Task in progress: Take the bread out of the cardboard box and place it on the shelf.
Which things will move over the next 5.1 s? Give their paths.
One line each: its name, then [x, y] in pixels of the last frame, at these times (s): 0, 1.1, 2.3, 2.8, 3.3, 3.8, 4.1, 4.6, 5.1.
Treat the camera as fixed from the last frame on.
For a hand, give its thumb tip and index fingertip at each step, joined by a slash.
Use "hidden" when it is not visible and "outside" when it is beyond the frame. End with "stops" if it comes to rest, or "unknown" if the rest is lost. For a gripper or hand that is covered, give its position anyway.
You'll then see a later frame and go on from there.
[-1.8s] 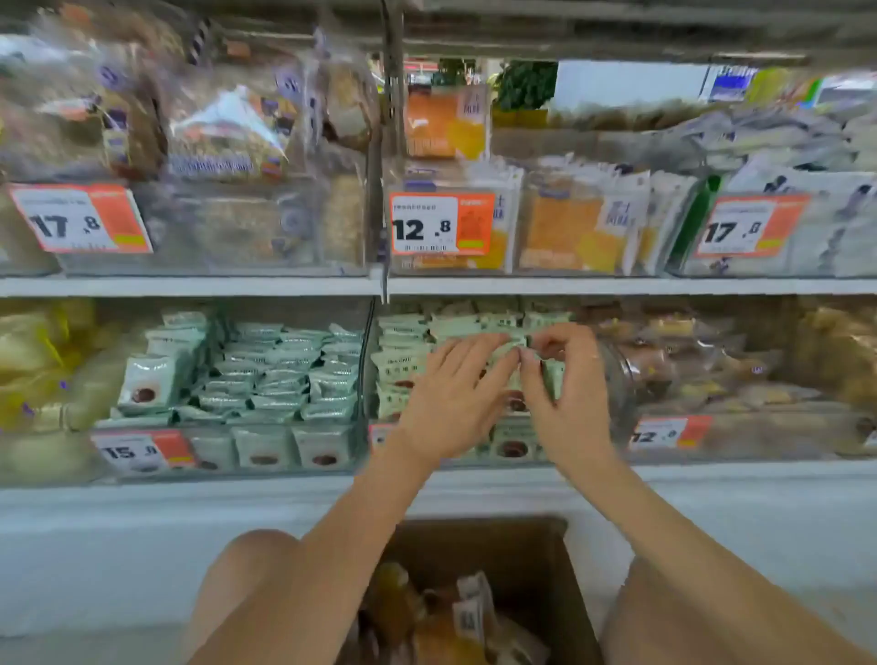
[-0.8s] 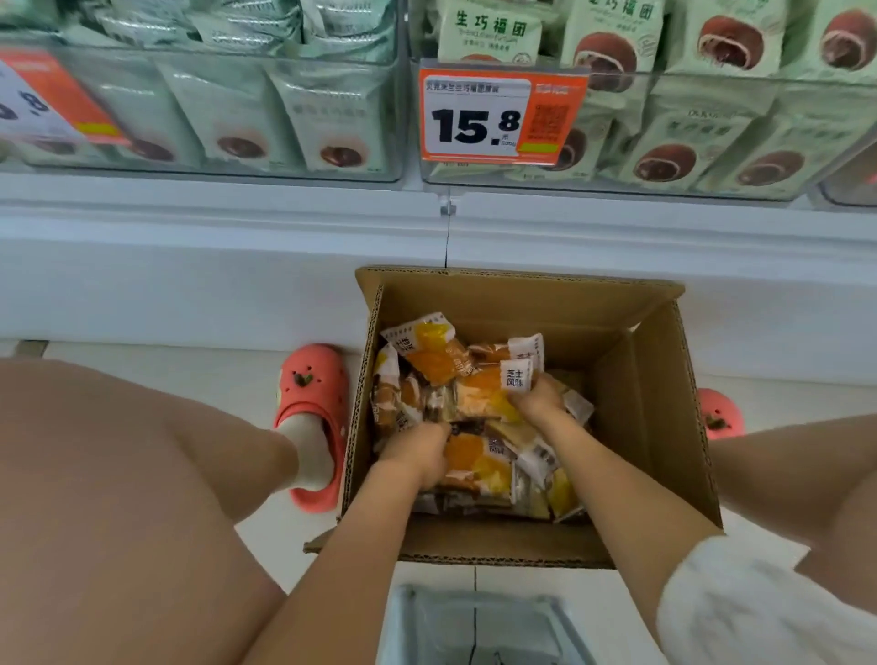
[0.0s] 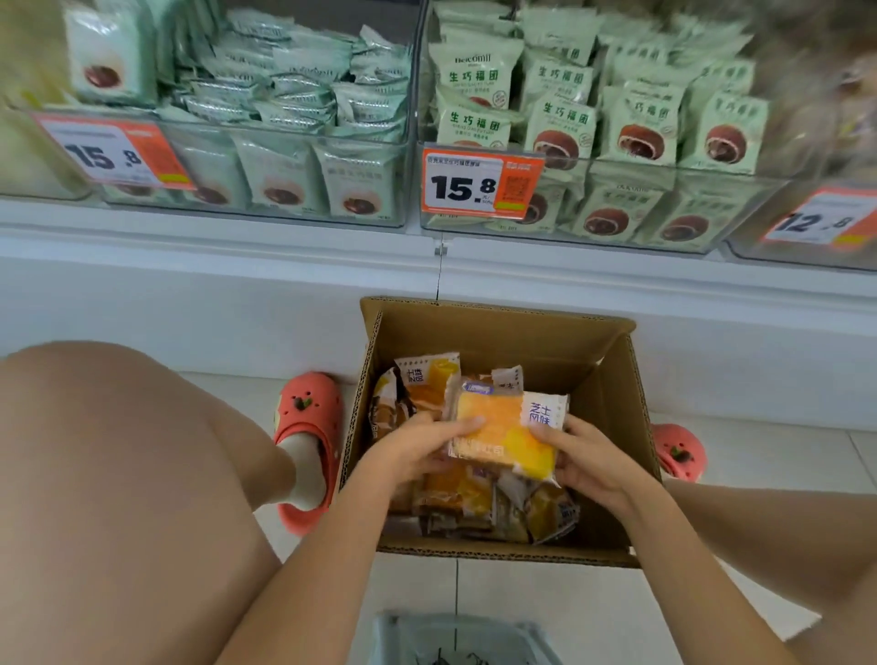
orange and yellow bread packet: [504, 428] outside outside outside outside stops
left hand: [493, 422]/[467, 420] outside outside outside outside [544, 108]/[602, 34] [449, 360]/[471, 324] [401, 473]/[406, 456] [393, 498]/[401, 487]
right hand: [526, 426]/[522, 413] outside outside outside outside [797, 73]/[822, 59] [567, 364]/[567, 356] [504, 483]/[519, 470] [513, 471]/[503, 485]

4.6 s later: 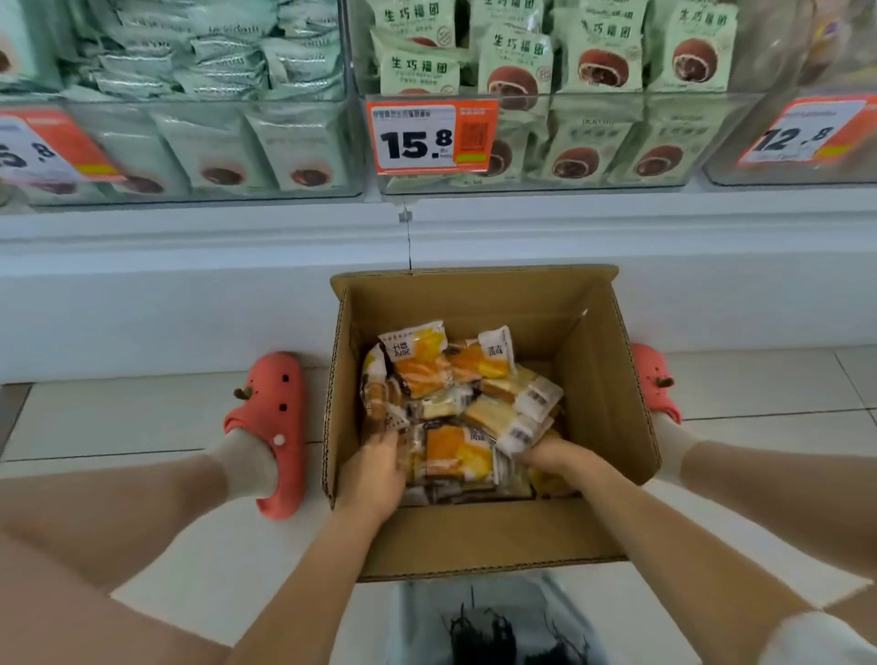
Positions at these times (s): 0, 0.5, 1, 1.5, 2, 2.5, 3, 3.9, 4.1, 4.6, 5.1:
orange and yellow bread packet: [503, 422] [504, 422] [456, 394] [451, 452] [450, 456] [481, 399] [444, 362] outside outside outside outside
left hand: [398, 450]/[401, 432] [393, 475]/[399, 462] [391, 393]/[444, 413] [438, 445]/[448, 441] [400, 395]/[432, 431] [370, 379]/[437, 394] [440, 321]/[438, 312] outside outside outside outside
right hand: [501, 445]/[515, 430] [509, 432]/[502, 446] [454, 446]/[449, 446] [502, 389]/[500, 379] [506, 410]/[495, 419] [497, 389]/[486, 385] [506, 333]/[459, 338] unknown

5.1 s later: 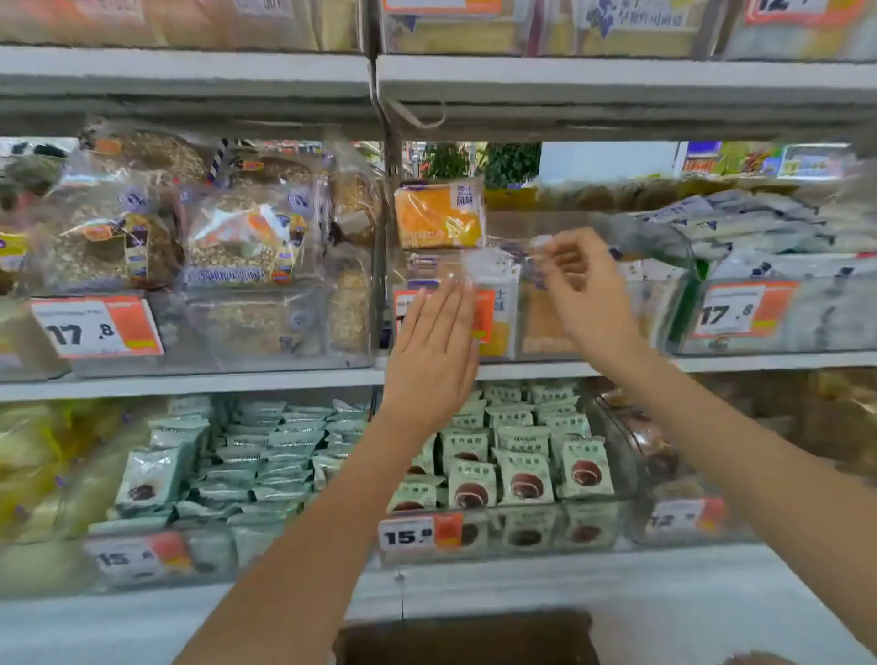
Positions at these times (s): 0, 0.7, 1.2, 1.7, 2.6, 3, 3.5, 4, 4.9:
orange and yellow bread packet: outside outside outside outside outside outside [501, 602] [521, 201] [444, 215]
left hand: [476, 330]/[468, 282] outside outside outside outside outside [414, 628]/[436, 648] [446, 278]/[431, 255] [442, 276]/[436, 262]
right hand: [549, 259]/[546, 249] outside outside outside outside outside [523, 625]/[521, 595] [536, 191]/[535, 185] [476, 205]/[518, 187]

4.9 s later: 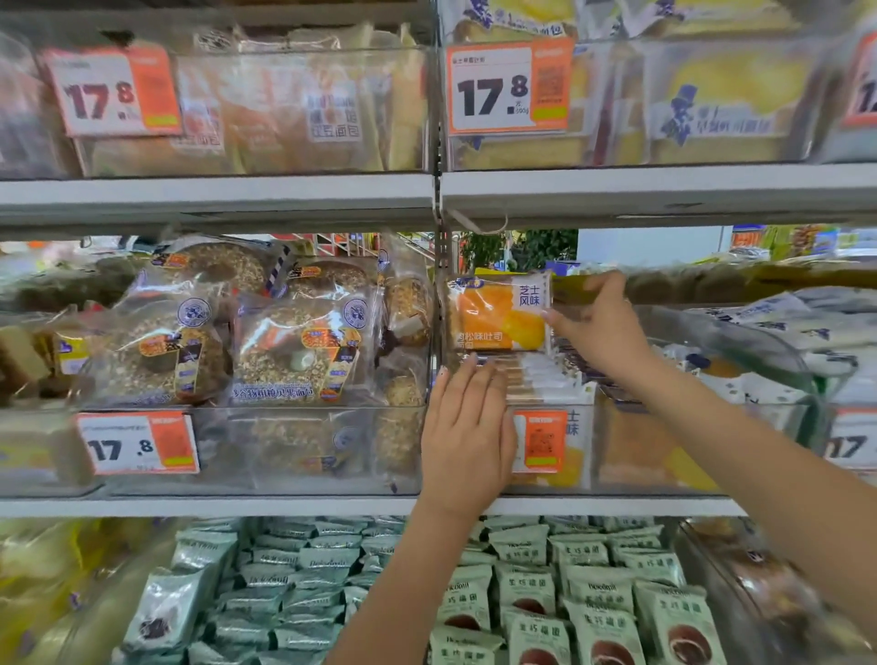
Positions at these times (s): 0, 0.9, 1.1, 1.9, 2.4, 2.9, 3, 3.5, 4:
orange and yellow bread packet: [499, 314] hidden hidden hidden hidden hidden hidden hidden [518, 341]
orange and yellow bread packet: outside outside outside outside outside outside outside outside [636, 535]
left hand: [505, 394]/[495, 371] outside outside outside outside outside outside outside [414, 502]/[424, 501]
right hand: [537, 309]/[581, 289] outside outside outside outside outside outside outside [688, 565]/[636, 506]

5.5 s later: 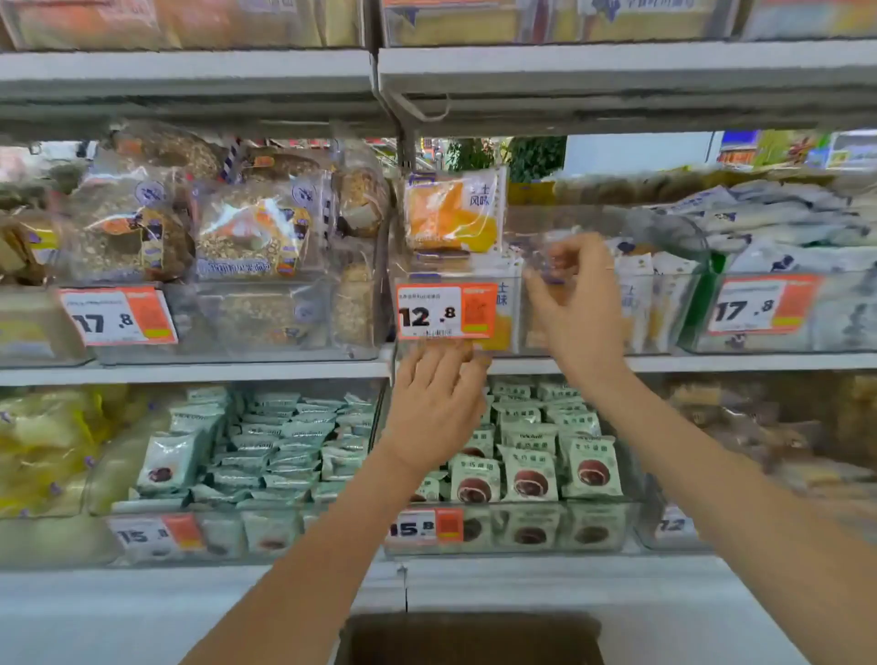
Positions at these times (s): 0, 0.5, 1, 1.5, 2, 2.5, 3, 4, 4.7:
orange and yellow bread packet: outside outside outside outside outside outside outside outside [505, 211]
left hand: [472, 372]/[480, 355] outside outside outside outside outside outside outside [431, 286]/[413, 259]
right hand: [528, 265]/[550, 252] outside outside outside outside outside outside outside [529, 219]/[543, 213]

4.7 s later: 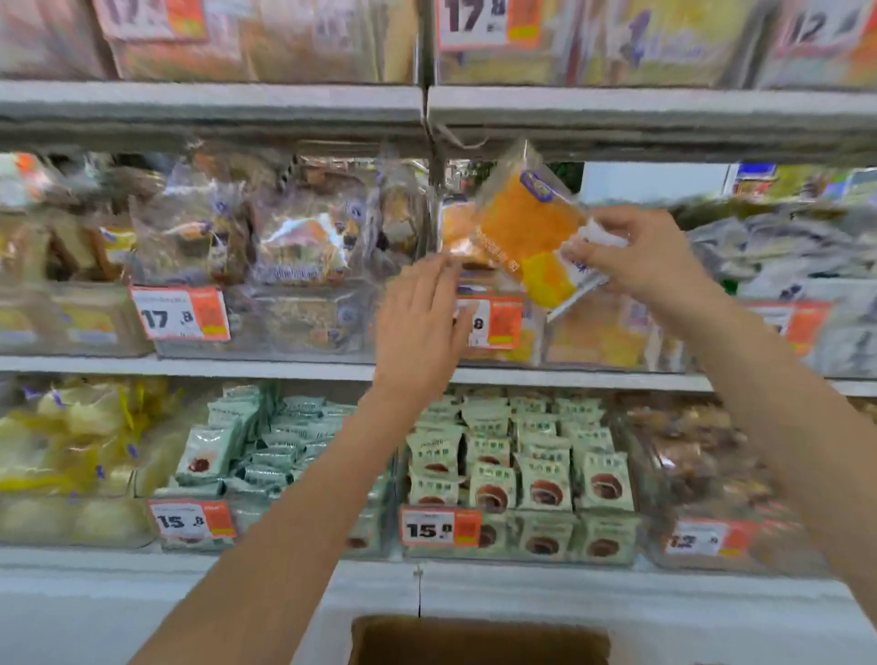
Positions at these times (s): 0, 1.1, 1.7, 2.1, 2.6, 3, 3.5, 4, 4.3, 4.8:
orange and yellow bread packet: [537, 233] [482, 230] [482, 241] hidden hidden hidden hidden hidden hidden hidden
left hand: [466, 297]/[449, 272] [475, 276]/[470, 283] [494, 458]/[504, 447] outside outside outside outside outside outside outside
right hand: [557, 241]/[570, 236] [509, 222]/[516, 230] [582, 422]/[570, 414] outside outside outside outside outside outside outside

